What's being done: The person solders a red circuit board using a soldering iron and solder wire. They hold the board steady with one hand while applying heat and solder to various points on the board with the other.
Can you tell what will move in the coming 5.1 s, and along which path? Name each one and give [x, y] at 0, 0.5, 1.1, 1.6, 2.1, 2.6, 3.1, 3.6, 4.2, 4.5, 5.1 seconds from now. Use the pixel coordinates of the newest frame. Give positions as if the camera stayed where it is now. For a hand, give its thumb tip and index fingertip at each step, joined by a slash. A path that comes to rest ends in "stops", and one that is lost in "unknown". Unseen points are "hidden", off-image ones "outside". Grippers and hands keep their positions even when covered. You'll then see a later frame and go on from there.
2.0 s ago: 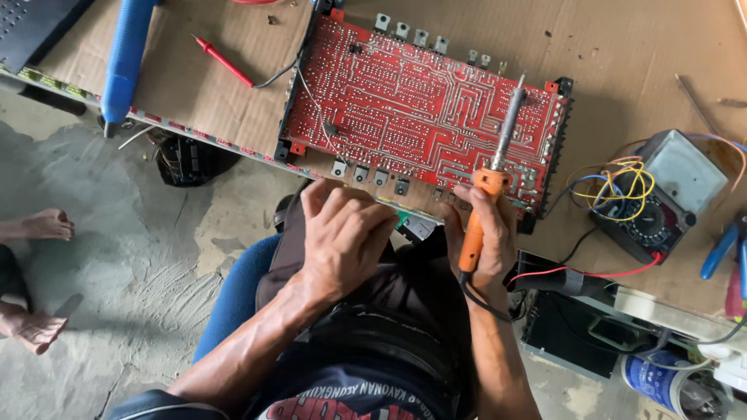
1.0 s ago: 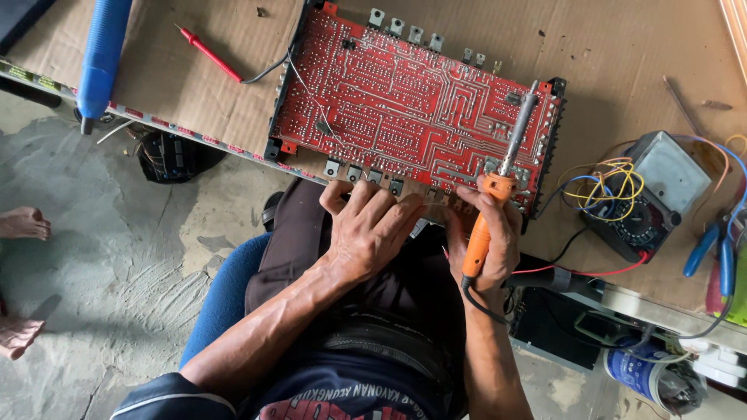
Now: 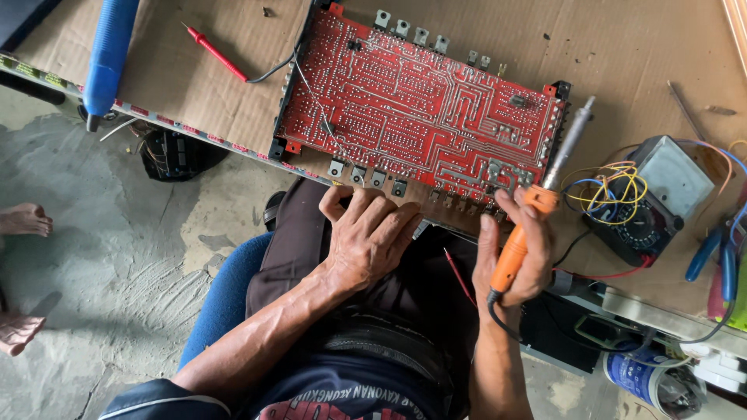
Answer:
orange soldering iron: [537, 203] [510, 197] [512, 194] [471, 212] [546, 191] [589, 126] [660, 158] [633, 156] [580, 164] [533, 159] [528, 162]
red circuit board: [418, 110] [418, 110] [418, 110] [418, 110] [418, 110] [423, 110] [435, 111] [431, 118] [421, 116] [418, 108] [422, 103]
strand of solder wire: [320, 112] [336, 121] [333, 113] [331, 112] [300, 109] [299, 91] [283, 98] [287, 105] [292, 102] [295, 101] [310, 95]
left hand: [420, 220]/[420, 209] [441, 211]/[445, 203] [441, 218]/[441, 204] [434, 232]/[442, 222] [399, 196]/[396, 191] [288, 98]/[287, 99] [273, 108]/[272, 121] [276, 118]/[276, 125] [329, 128]/[327, 132] [408, 157]/[405, 145] [429, 162]/[423, 154]
right hand: [489, 217]/[524, 207] [459, 212]/[495, 202] [471, 210]/[500, 196] [447, 230]/[460, 223] [517, 206]/[540, 199] [556, 149]/[581, 130] [584, 179]/[652, 175] [569, 175]/[626, 167] [545, 184]/[573, 171] [503, 178]/[517, 166] [496, 181]/[511, 169]

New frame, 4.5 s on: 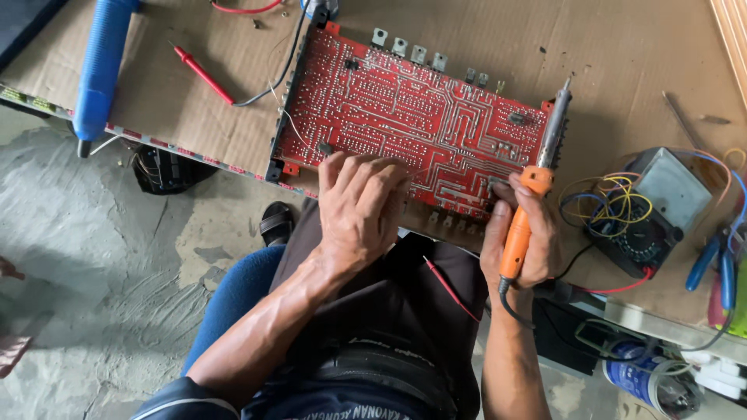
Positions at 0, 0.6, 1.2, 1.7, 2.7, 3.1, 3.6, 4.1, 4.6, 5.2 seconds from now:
orange soldering iron: [535, 183] [531, 189] [484, 174] [478, 180] [469, 182] [453, 150] [416, 167] [426, 178] [588, 158] [660, 167]
red circuit board: [418, 132] [423, 129] [418, 126] [415, 126] [413, 131] [413, 131] [413, 131] [413, 131] [427, 139] [433, 141]
strand of solder wire: [294, 131] [309, 125] [305, 123] [305, 125] [303, 127] [306, 128] [305, 130] [302, 130] [219, 87] [292, 117]
left hand: [409, 183]/[406, 172] [431, 190]/[424, 181] [421, 186]/[416, 180] [420, 186]/[415, 181] [414, 184]/[407, 178] [390, 199]/[390, 188] [378, 203]/[376, 190] [376, 204]/[375, 191] [268, 103]/[269, 98] [283, 129]/[286, 124]
right hand: [505, 202]/[519, 191] [499, 207]/[514, 195] [448, 192]/[466, 179] [444, 199]/[463, 187] [435, 204]/[453, 187] [420, 185]/[436, 160] [381, 204]/[396, 176] [396, 213]/[409, 187] [542, 186]/[580, 163] [580, 190]/[661, 179]

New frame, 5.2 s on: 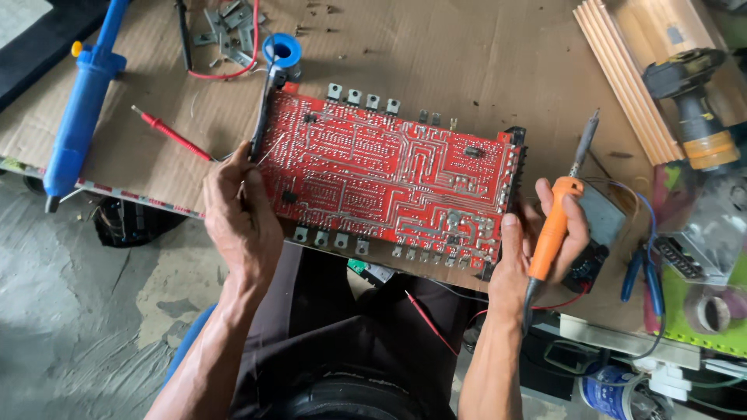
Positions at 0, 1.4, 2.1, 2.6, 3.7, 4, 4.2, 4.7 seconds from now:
orange soldering iron: [566, 191] [620, 257] [514, 189] [528, 210] [522, 214] [521, 211] stops
red circuit board: [385, 178] [401, 179] [355, 181] [350, 176] stops
strand of solder wire: [259, 162] [240, 162] [298, 118] [328, 96] [319, 110] stops
left hand: [250, 174]/[254, 169] [231, 177]/[237, 182] [114, 66]/[129, 79] [448, 149]/[443, 143] [434, 161]/[427, 157] stops
right hand: [511, 214]/[567, 201] [532, 258]/[612, 280] [477, 218]/[509, 195] [524, 224]/[546, 214] [547, 217]/[540, 217] [546, 213]/[540, 215] [541, 213]/[537, 216] [535, 207]/[532, 208]

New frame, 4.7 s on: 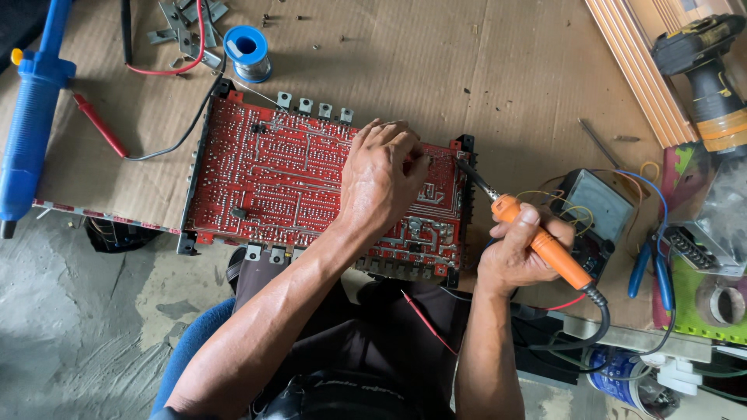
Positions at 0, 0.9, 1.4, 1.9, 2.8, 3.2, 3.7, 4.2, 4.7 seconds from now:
orange soldering iron: [512, 213] [510, 213] [523, 211] [497, 171] [591, 224] [595, 232] [566, 211] [509, 176] [443, 252]
red circuit board: [328, 187] [328, 187] [328, 187] [338, 177] [350, 180] [353, 178] [355, 185] stops
strand of solder wire: [292, 112] [291, 112] [285, 112] [253, 124] [174, 153] [176, 154] [175, 172] [254, 190] [260, 208]
left hand: [425, 161]/[416, 158] [423, 159]/[415, 158] [423, 150]/[416, 151] [195, 127]/[188, 134] [162, 172]/[158, 157] [164, 174]/[160, 158] [169, 190]/[169, 193] [258, 200]/[246, 193] [365, 286]/[369, 270]
right hand: [533, 212]/[531, 212] [531, 209]/[528, 210] [548, 214]/[541, 205] [465, 198]/[486, 176] [510, 240]/[577, 240] [510, 244]/[585, 249] [492, 230]/[556, 223] [472, 199]/[505, 175] [418, 274]/[438, 269]

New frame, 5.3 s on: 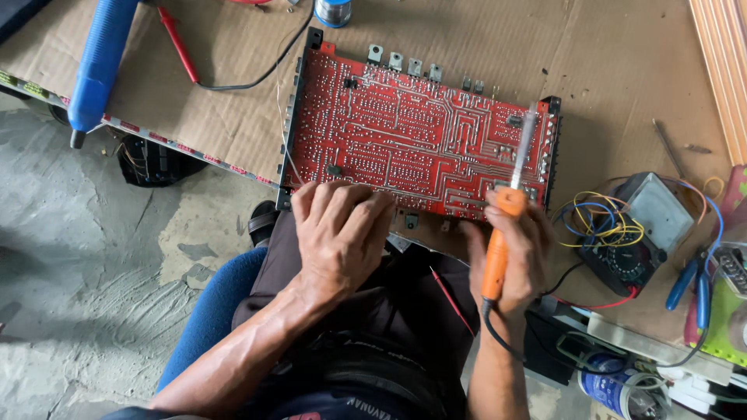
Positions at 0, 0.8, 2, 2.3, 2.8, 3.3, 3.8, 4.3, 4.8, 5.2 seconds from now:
orange soldering iron: [509, 204] [513, 238] [538, 248] [505, 298] [490, 294] [482, 289] [480, 288] [492, 294] [484, 251] [488, 284]
strand of solder wire: [289, 157] [316, 148] [306, 148] [310, 148] [311, 147] [310, 145] [310, 145] [309, 144] [335, 140] [306, 142]
left hand: [396, 205]/[391, 196] [405, 239]/[404, 233] [402, 227]/[394, 226] [405, 216]/[402, 219] [409, 214]/[403, 217] [410, 213]/[405, 218] [410, 214]/[404, 218] [410, 214]/[404, 216] [433, 247]/[427, 245] [412, 220]/[402, 221]
right hand: [462, 216]/[490, 210] [508, 264]/[534, 241] [526, 268]/[557, 259] [515, 322]/[524, 310] [499, 311]/[507, 302] [490, 306]/[496, 297] [487, 308]/[494, 298] [503, 317]/[511, 306] [460, 284]/[478, 263] [495, 309]/[503, 296]

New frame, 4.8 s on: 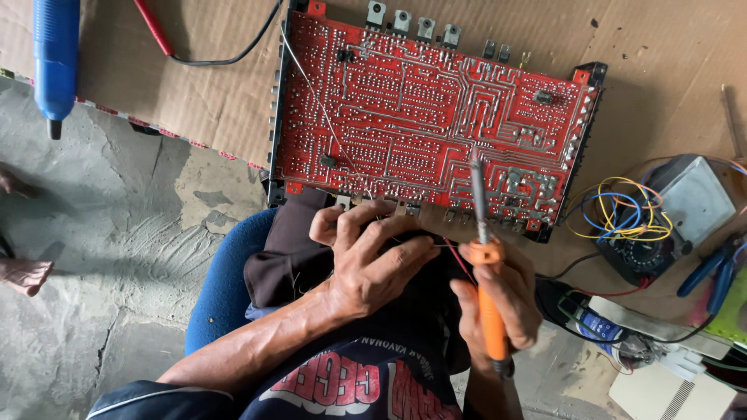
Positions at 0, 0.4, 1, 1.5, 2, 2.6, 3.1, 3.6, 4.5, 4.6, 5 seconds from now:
orange soldering iron: [487, 257] [487, 287] [477, 290] [474, 289] [492, 266] [485, 241] [515, 252] [544, 240] [540, 236] [540, 236] [543, 250]
strand of solder wire: [330, 128] [299, 130] [302, 129] [302, 128] [305, 125] [323, 127] [305, 132] [310, 125] stops
left hand: [433, 247]/[428, 245] [414, 216]/[403, 217] [411, 209]/[408, 211] [411, 209]/[409, 211] [418, 236]/[408, 231] [423, 251]/[425, 243] [400, 220]/[394, 220] [391, 233]/[392, 233] [392, 228]/[391, 230] [391, 229]/[391, 230] [394, 237]/[392, 237]
right hand: [458, 288]/[478, 270] [491, 313]/[502, 301] [483, 314]/[484, 301] [478, 310]/[480, 299] [464, 295]/[490, 276] [460, 256]/[476, 246] [515, 278]/[538, 263] [575, 238]/[570, 247] [569, 231]/[564, 241] [570, 229]/[564, 240] [580, 268]/[576, 255]

